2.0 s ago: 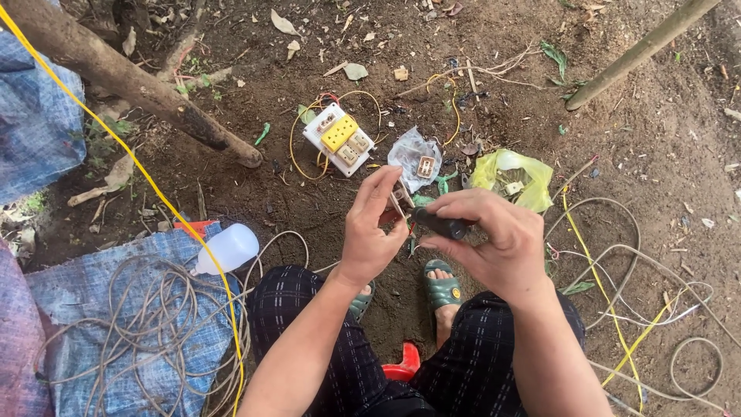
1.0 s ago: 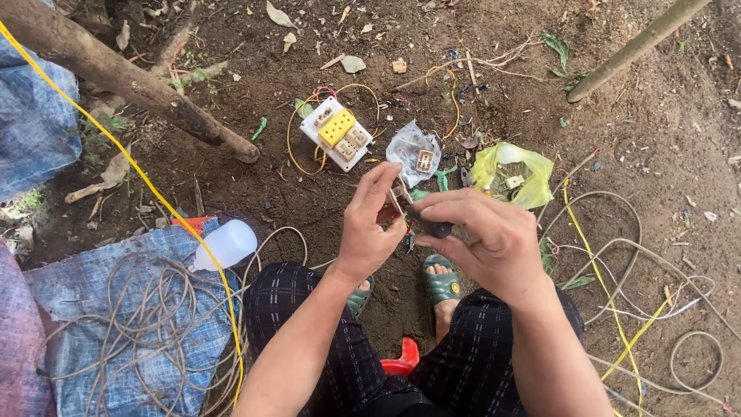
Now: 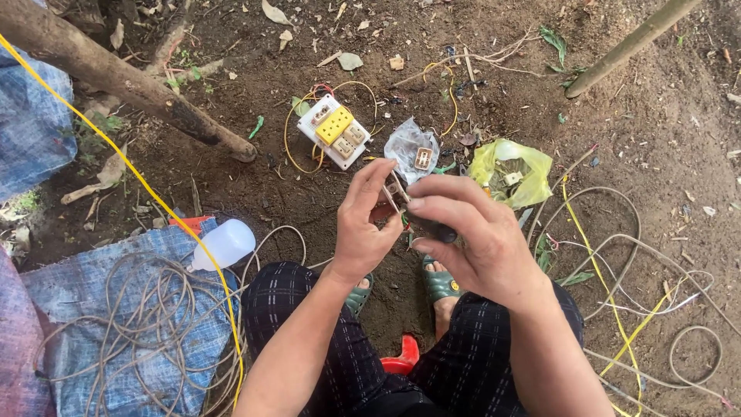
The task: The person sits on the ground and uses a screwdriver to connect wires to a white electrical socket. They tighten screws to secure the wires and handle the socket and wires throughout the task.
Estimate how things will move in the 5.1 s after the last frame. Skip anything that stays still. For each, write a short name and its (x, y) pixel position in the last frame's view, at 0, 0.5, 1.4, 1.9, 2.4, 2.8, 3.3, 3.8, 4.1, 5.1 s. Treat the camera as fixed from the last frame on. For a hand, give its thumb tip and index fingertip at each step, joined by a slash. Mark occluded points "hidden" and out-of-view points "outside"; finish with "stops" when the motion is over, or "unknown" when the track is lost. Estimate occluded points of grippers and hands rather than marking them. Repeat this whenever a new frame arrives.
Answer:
small white electrical socket: (394, 193) (387, 192) (374, 187) (358, 179) (359, 177) (357, 173) (350, 169) (334, 163) (332, 162) (337, 164)
black-handled screwdriver: (426, 224) (420, 226) (419, 218) (401, 200) (395, 198) (390, 198) (390, 200) (379, 197) (377, 200) (373, 196)
grey cable with red and green wire ends: (409, 231) (407, 227) (393, 209) (374, 189) (372, 182) (372, 177) (370, 177) stops
left hand: (394, 214)/(392, 159) (387, 203)/(381, 160) (374, 195)/(362, 158) (355, 182)/(345, 151) (348, 178)/(356, 150) (347, 177)/(355, 149) (344, 175)/(352, 149) (338, 172)/(325, 139) (342, 168)/(335, 144) (350, 174)/(343, 146)
right hand: (410, 239)/(407, 205) (422, 247)/(420, 228) (421, 238)/(433, 220) (410, 211)/(418, 202) (412, 212)/(397, 195) (398, 215)/(395, 191) (399, 209)/(397, 196) (384, 211)/(381, 189) (380, 213)/(378, 189) (373, 208)/(378, 186)

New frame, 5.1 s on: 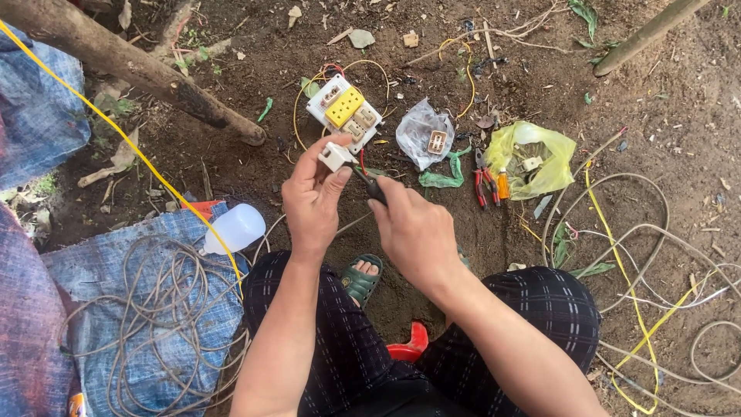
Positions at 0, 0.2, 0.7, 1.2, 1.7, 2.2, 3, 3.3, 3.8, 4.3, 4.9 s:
small white electrical socket: (336, 156) (335, 162) (335, 162) (341, 170) (346, 169) (344, 166) (340, 157) (338, 158) (333, 162) (335, 157) (325, 166)
black-handled screwdriver: (375, 190) (379, 191) (376, 199) (373, 200) (374, 200) (374, 201) (371, 194) (374, 197) (381, 213) (385, 224) (387, 212)
grey cable with red and green wire ends: (366, 170) (366, 171) (364, 173) (363, 176) (368, 177) (372, 176) (371, 175) (371, 175) (368, 177) (370, 183) (362, 201)
left hand: (348, 168)/(343, 137) (350, 172)/(341, 138) (352, 173)/(338, 139) (357, 180)/(344, 143) (348, 176)/(355, 154) (338, 165)/(351, 148) (337, 155)/(353, 148) (334, 155)/(354, 147) (321, 161)/(343, 147) (329, 153)/(345, 146) (281, 155)/(319, 152)
right hand: (374, 203)/(381, 179) (380, 195)/(374, 186) (385, 188)/(366, 193) (380, 195)/(367, 190) (374, 212)/(378, 181) (374, 203)/(363, 189) (374, 204)/(370, 180) (374, 199)/(364, 183) (380, 191)/(364, 181) (380, 205)/(363, 193) (362, 224)/(360, 209)

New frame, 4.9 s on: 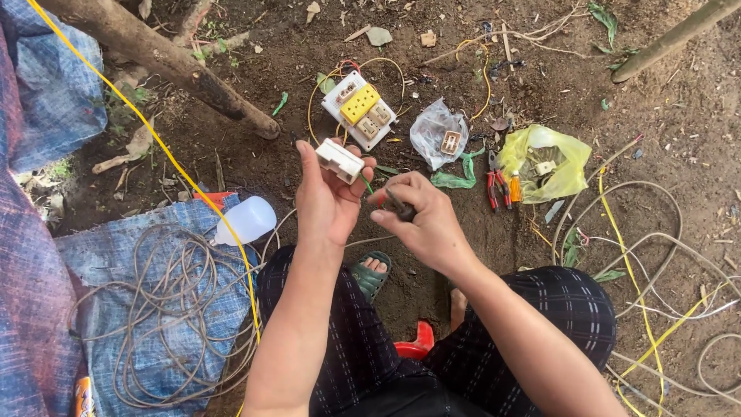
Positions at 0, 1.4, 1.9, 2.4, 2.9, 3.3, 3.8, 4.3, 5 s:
small white electrical socket: (339, 160) (365, 160) (368, 152) (379, 177) (374, 168) (366, 162) (380, 205) (380, 209) (360, 203)
black-handled screwdriver: (399, 207) (440, 203) (441, 205) (450, 206) (453, 207) (454, 208) (449, 227) (441, 230) (431, 237)
grey cable with red and green wire ends: (375, 196) (402, 205) (400, 202) (409, 206) (412, 207) (410, 203) (404, 211) (403, 215) (392, 229)
left hand: (296, 147)/(334, 146) (349, 152)/(360, 146) (362, 170)/(366, 142) (369, 194)/(377, 158) (368, 190)/(380, 158) (373, 179)/(369, 161) (388, 207)/(383, 196) (388, 206)/(387, 199) (326, 192)/(369, 195)
right hand: (375, 219)/(373, 203) (406, 197)/(415, 192) (405, 196)/(402, 190) (412, 200)/(407, 194) (413, 198)/(407, 193) (414, 200)/(410, 196) (408, 219)/(404, 218) (405, 222)/(401, 222) (391, 235)/(387, 235)

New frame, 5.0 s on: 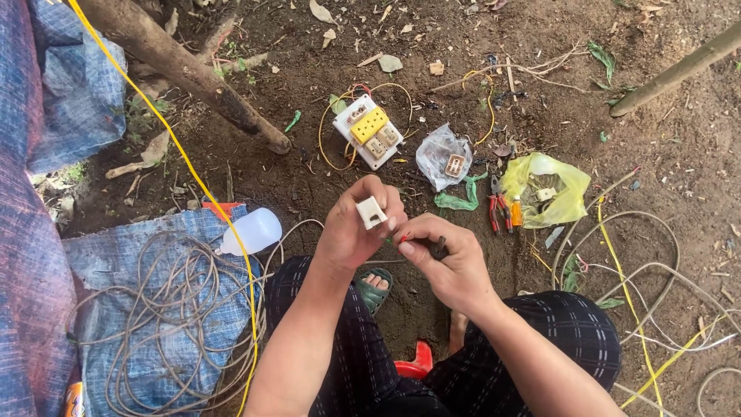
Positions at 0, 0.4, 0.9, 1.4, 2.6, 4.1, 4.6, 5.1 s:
small white electrical socket: (372, 213) (376, 217) (401, 197) (397, 188) (385, 179) (387, 173) (391, 174) (393, 178)
black-handled screwdriver: (439, 248) (437, 246) (477, 217) (464, 214) (426, 211) (438, 203) (435, 209) (419, 214)
grey cable with red and green wire ends: (402, 239) (403, 237) hidden hidden hidden (416, 195) stops
left hand: (341, 201)/(380, 206) (345, 201)/(385, 208) (422, 211)/(409, 165) (414, 201)/(408, 165) (399, 186)/(391, 159) (393, 183)/(395, 159) (390, 183)/(399, 157) (398, 192)/(400, 155)
right hand: (401, 245)/(397, 244) (400, 244)/(396, 241) (457, 199)/(450, 181) (451, 213)/(450, 168) (424, 225)/(415, 186) (442, 215)/(432, 179) (437, 220)/(422, 186) (422, 223)/(411, 190)

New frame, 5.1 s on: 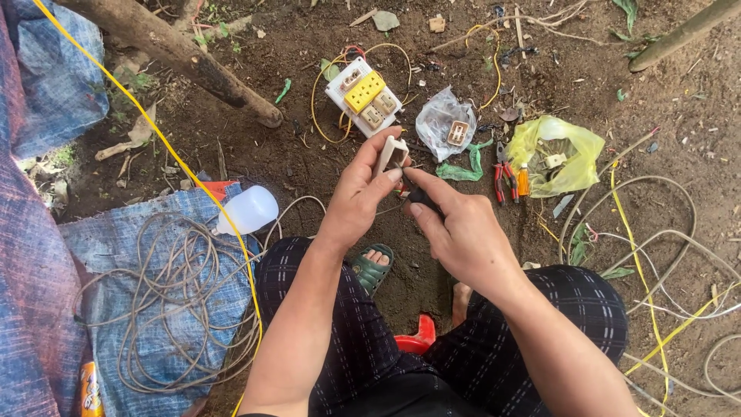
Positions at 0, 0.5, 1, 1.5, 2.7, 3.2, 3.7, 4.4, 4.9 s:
black-handled screwdriver: (419, 198) (419, 198) (420, 200) (419, 200) (419, 195) (418, 192) (462, 189) (414, 229) (417, 234)
left hand: (397, 172)/(400, 129) (398, 175)/(403, 134) (399, 175)/(405, 136) (399, 175)/(400, 136) (404, 179)/(403, 143) (393, 175)/(397, 145) (391, 178)/(401, 136) (392, 181)/(385, 117) (402, 190)/(394, 128)
right hand: (422, 208)/(411, 171) (426, 213)/(409, 172) (424, 216)/(408, 175) (424, 214)/(408, 175) (431, 212)/(417, 170) (426, 203)/(409, 170) (462, 205)/(451, 161) (414, 204)/(397, 173) (415, 193)/(406, 155)

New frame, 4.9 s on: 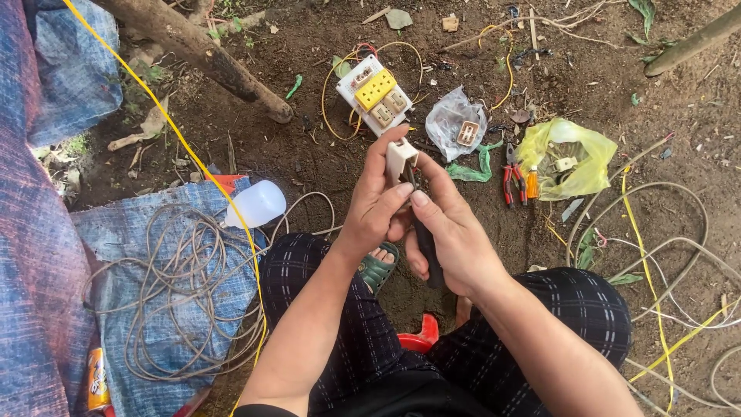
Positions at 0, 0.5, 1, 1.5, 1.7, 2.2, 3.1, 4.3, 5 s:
small white electrical socket: (401, 160) (402, 163) (401, 167) (394, 168) (386, 161) (396, 176) (349, 225) (396, 154) (399, 158)
black-handled screwdriver: (424, 233) (427, 226) (435, 236) (427, 224) (445, 220) (447, 210) (408, 264) (442, 190) (439, 181)
left hand: (410, 189)/(404, 126) (416, 181)/(409, 129) (419, 190)/(412, 136) (409, 185)/(408, 138) (397, 177)/(399, 135) (400, 190)/(411, 158) (350, 225)/(368, 226) (406, 172)/(398, 142) (409, 174)/(402, 145)
right hand: (422, 192)/(415, 154) (424, 195)/(415, 159) (423, 197)/(414, 161) (418, 204)/(405, 168) (436, 201)/(419, 161) (435, 220)/(426, 161) (404, 280)/(379, 235) (441, 207)/(440, 174) (441, 195)/(440, 170)

